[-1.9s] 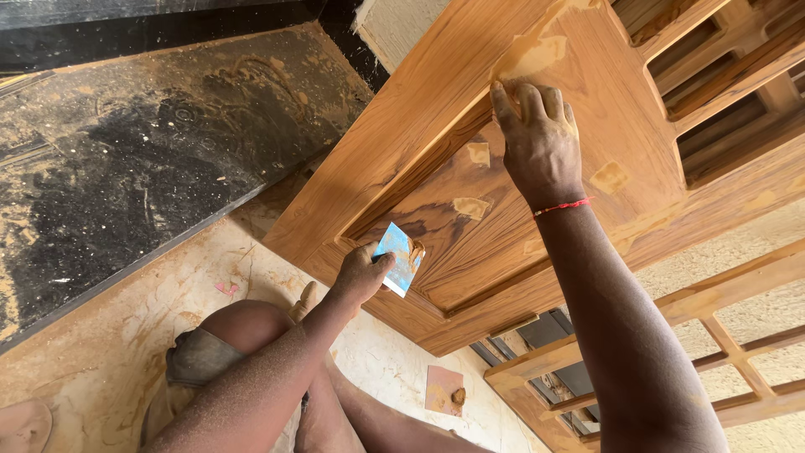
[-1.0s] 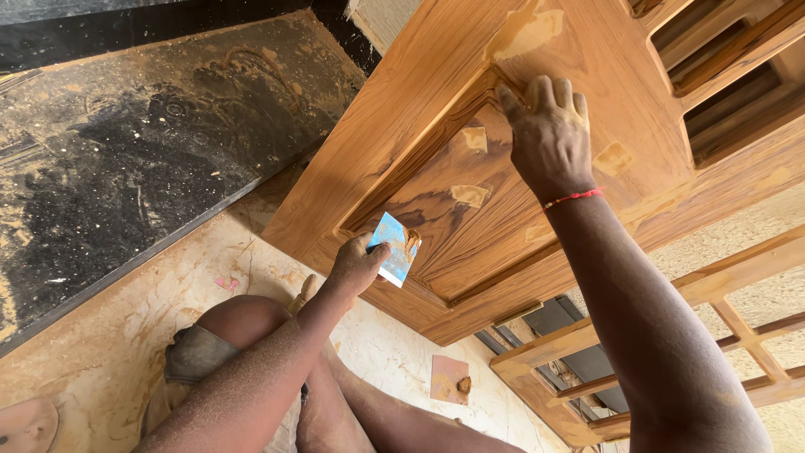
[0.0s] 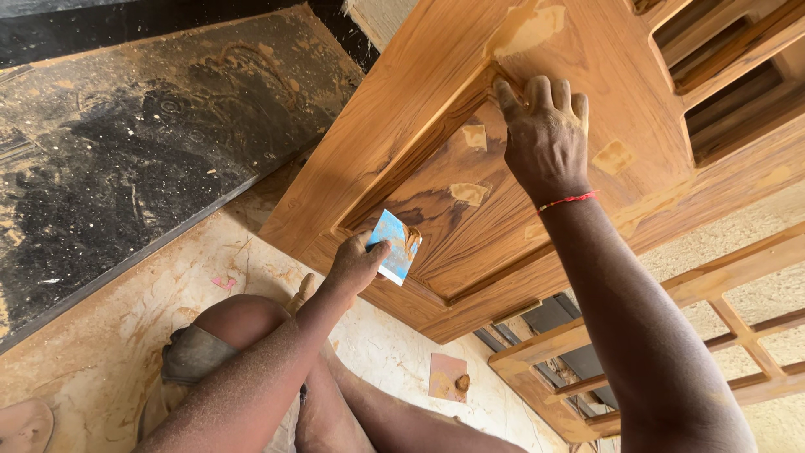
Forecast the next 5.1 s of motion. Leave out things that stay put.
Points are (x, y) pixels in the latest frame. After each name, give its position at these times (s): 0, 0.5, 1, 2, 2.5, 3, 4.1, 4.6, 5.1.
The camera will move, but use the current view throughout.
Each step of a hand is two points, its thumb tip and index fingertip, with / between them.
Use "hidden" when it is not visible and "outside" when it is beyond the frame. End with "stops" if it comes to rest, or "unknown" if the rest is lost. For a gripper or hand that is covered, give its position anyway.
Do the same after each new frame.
square metal putty scraper blade: (394, 247) (392, 246) (399, 252) (400, 257) (396, 256) (394, 259) (391, 264) stops
left hand: (389, 242)/(391, 247) (388, 242)/(389, 247) (396, 249)/(399, 249) (397, 254)/(399, 254) (393, 252)/(394, 253) (393, 253)/(395, 252) (391, 260)/(389, 258) stops
right hand: (523, 119)/(502, 85) (537, 140)/(524, 117) (454, 272)/(441, 253) (439, 279)/(432, 260) (484, 253)/(471, 232) (565, 235)/(574, 208) (602, 232)/(595, 224) (586, 218)/(597, 222) (568, 257)/(586, 241)

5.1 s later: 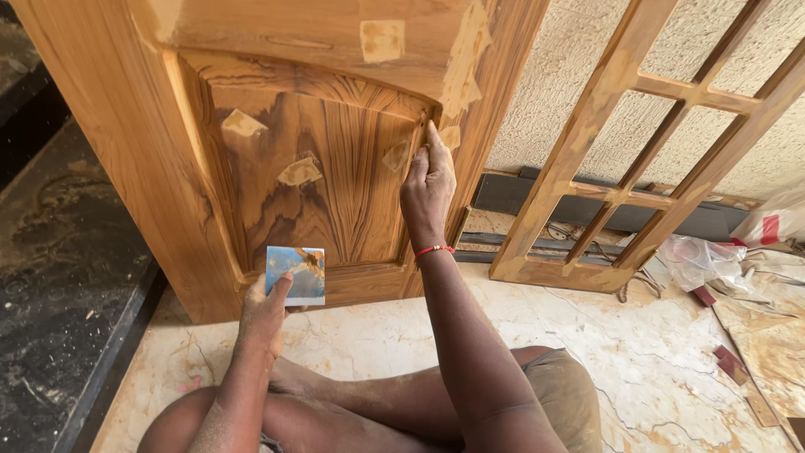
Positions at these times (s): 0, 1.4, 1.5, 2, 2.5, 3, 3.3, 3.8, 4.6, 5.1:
right hand: (425, 151)/(431, 121) (414, 142)/(424, 110) (417, 144)/(428, 111) (426, 132)/(438, 106) (413, 143)/(429, 107) (401, 141)/(418, 104) (383, 134)/(402, 101) (342, 122)/(368, 93) (287, 109)/(312, 78) (343, 185)/(328, 164)

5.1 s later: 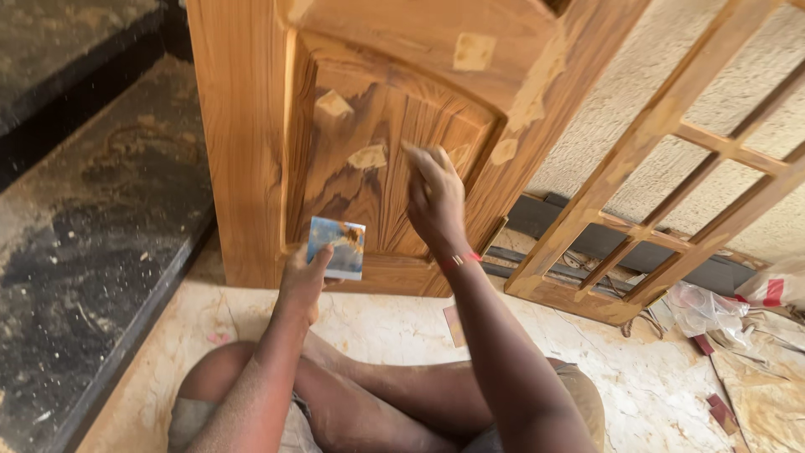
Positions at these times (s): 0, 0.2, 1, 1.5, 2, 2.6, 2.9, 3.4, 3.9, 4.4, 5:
right hand: (415, 170)/(406, 149) (404, 234)/(389, 223) (373, 254)/(361, 238) (416, 184)/(406, 159) (424, 119)/(436, 81) (428, 110)/(439, 75) (409, 98)/(431, 67) (425, 114)/(426, 79) (431, 106)/(448, 80) (389, 85)/(413, 63) (344, 68)/(377, 47)

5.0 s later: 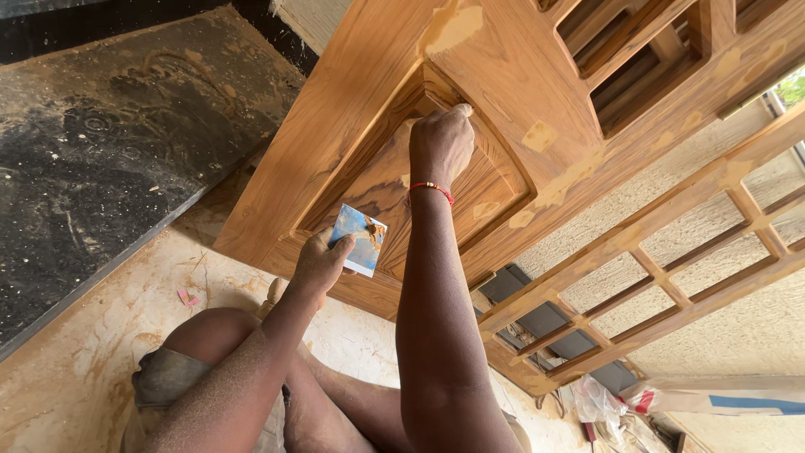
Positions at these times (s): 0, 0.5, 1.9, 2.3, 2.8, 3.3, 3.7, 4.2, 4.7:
square metal putty scraper blade: (357, 240) (355, 239) (355, 238) (355, 238) (354, 240) (353, 242) (353, 249) (348, 256) (354, 259)
left hand: (352, 237)/(356, 243) (349, 235)/(354, 243) (350, 234)/(355, 239) (351, 235)/(354, 242) (349, 236)/(353, 239) (349, 236)/(353, 239) (351, 247)/(351, 246) (347, 252)/(347, 252) (353, 255)/(351, 254)
right hand: (446, 112)/(473, 108) (418, 90)/(443, 87) (455, 118)/(484, 110) (438, 107)/(455, 88) (471, 144)/(483, 119) (444, 189)/(443, 165) (471, 252)/(472, 231) (466, 290)/(466, 269) (451, 298)/(450, 278)

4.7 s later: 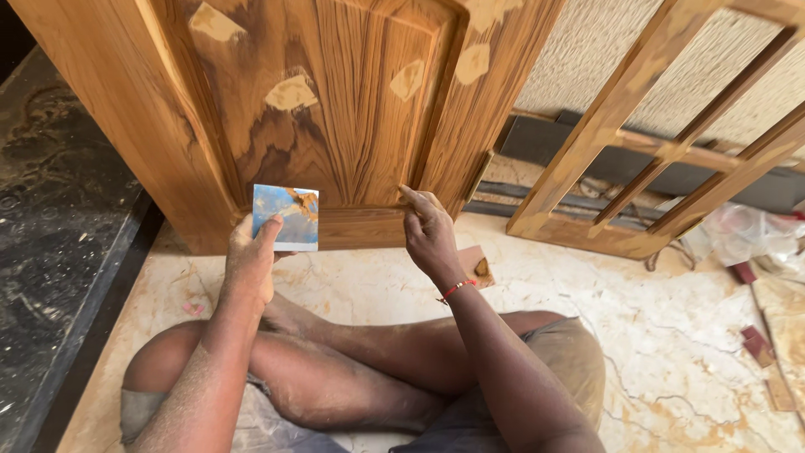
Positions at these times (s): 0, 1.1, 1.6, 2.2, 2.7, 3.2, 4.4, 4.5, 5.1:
square metal putty scraper blade: (286, 218) (318, 246) (320, 249) (322, 252) (328, 260) (332, 266) (348, 242) (347, 243) (280, 232)
left hand: (277, 217)/(283, 214) (300, 240)/(315, 227) (306, 243)/(320, 231) (313, 249)/(324, 240) (320, 257)/(330, 249) (326, 263)/(334, 245) (329, 238)/(320, 239) (326, 242)/(328, 242) (270, 257)/(274, 254)
right hand: (410, 210)/(401, 188) (366, 242)/(353, 221) (358, 255)/(353, 229) (362, 264)/(361, 232) (415, 203)/(380, 249) (397, 208)/(376, 259) (409, 279)/(395, 264) (384, 276)/(372, 262) (294, 225)/(291, 220)

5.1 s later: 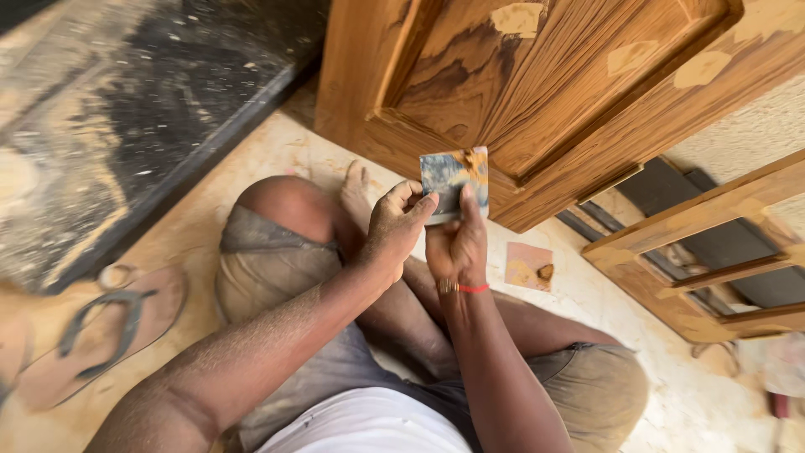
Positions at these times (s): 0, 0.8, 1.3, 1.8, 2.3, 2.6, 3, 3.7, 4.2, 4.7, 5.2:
square metal putty scraper blade: (454, 184) (402, 151) (390, 145) (379, 83) (344, 42) (351, 38) (355, 59) (339, 40) (359, 128) (368, 95) (368, 100)
left hand: (436, 198)/(437, 197) (316, 164)/(324, 148) (247, 47)/(258, 34) outside outside outside outside outside outside outside outside
right hand: (469, 187)/(465, 180) (409, 153)/(408, 142) (401, 139)/(398, 133) (380, 83)/(377, 71) (347, 67)/(327, 31) (352, 56)/(337, 24) (354, 74)/(342, 49) (341, 54)/(321, 21) (362, 143)/(345, 116) (366, 116)/(353, 83) (366, 117)/(353, 85)

